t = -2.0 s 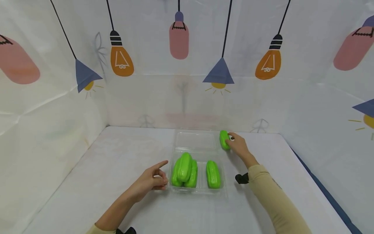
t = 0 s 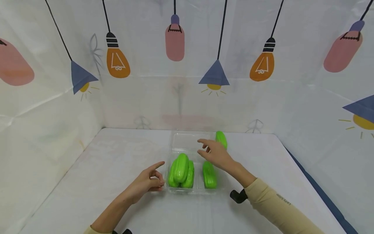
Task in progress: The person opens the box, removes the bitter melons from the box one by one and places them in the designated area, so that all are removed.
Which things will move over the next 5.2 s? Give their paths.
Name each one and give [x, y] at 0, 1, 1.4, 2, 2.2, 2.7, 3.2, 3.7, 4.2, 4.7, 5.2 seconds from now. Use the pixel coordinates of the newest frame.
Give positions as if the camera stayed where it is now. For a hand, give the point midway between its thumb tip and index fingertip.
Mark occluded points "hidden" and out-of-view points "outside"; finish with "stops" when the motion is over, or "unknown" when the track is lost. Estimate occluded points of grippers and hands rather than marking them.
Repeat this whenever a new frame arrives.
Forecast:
green bitter melon: [181, 168] [181, 168] [180, 168] [181, 168] [181, 169] [182, 167] [186, 162] [194, 154] [204, 146] [217, 137] [228, 136]
right hand: [198, 148] [179, 164] [178, 166] [181, 170] [181, 171] [184, 169] [189, 165] [197, 157] [207, 149] [221, 140] [233, 137]

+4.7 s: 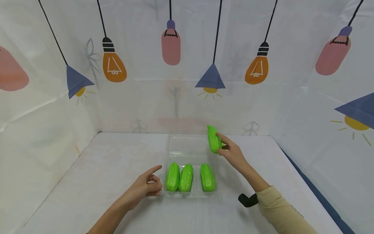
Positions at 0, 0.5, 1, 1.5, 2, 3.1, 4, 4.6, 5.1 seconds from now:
green bitter melon: [214, 140] [225, 139] [233, 143] [232, 144] [229, 144] stops
right hand: [218, 143] [230, 140] [237, 144] [237, 146] [235, 146] [236, 146] [227, 144] [211, 151] [204, 167]

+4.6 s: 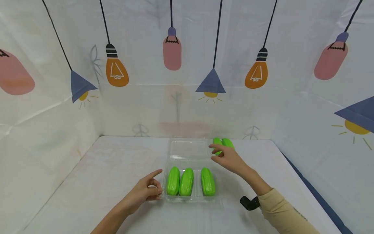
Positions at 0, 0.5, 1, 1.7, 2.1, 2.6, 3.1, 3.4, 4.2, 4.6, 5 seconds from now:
green bitter melon: [207, 181] [207, 181] [207, 181] [202, 183] [200, 183] [200, 181] [201, 176] [202, 171] [211, 157] [220, 149] [230, 144]
right hand: [211, 154] [204, 170] [203, 175] [198, 184] [197, 186] [199, 184] [202, 177] [204, 173] [214, 159] [223, 151] [235, 146]

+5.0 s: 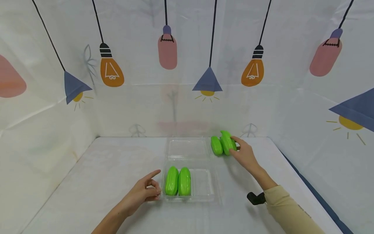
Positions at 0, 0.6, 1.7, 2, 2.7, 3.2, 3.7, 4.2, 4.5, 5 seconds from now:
green bitter melon: [228, 142] [236, 144] stops
right hand: [233, 144] [240, 145] [242, 147] [241, 146] [240, 146] [240, 146] [241, 145] [237, 143] [229, 143] [214, 150]

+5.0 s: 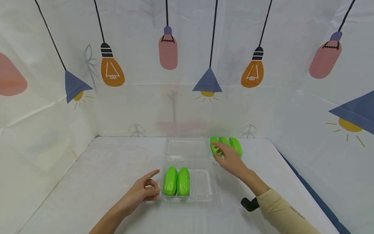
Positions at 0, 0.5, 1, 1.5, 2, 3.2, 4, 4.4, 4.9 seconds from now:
green bitter melon: [183, 181] [183, 181] [183, 181] [183, 181] [183, 182] [188, 179] [193, 173] [196, 166] [205, 153]
right hand: [213, 151] [201, 163] [192, 174] [185, 178] [181, 182] [188, 182] [196, 175] [200, 168] [210, 156]

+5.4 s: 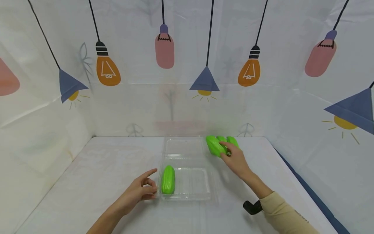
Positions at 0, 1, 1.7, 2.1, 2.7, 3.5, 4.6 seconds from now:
green bitter melon: [216, 146] [239, 141] [244, 143] [242, 145] stops
right hand: [223, 150] [245, 143] [249, 144] [248, 146] [249, 148] [239, 143] [201, 155]

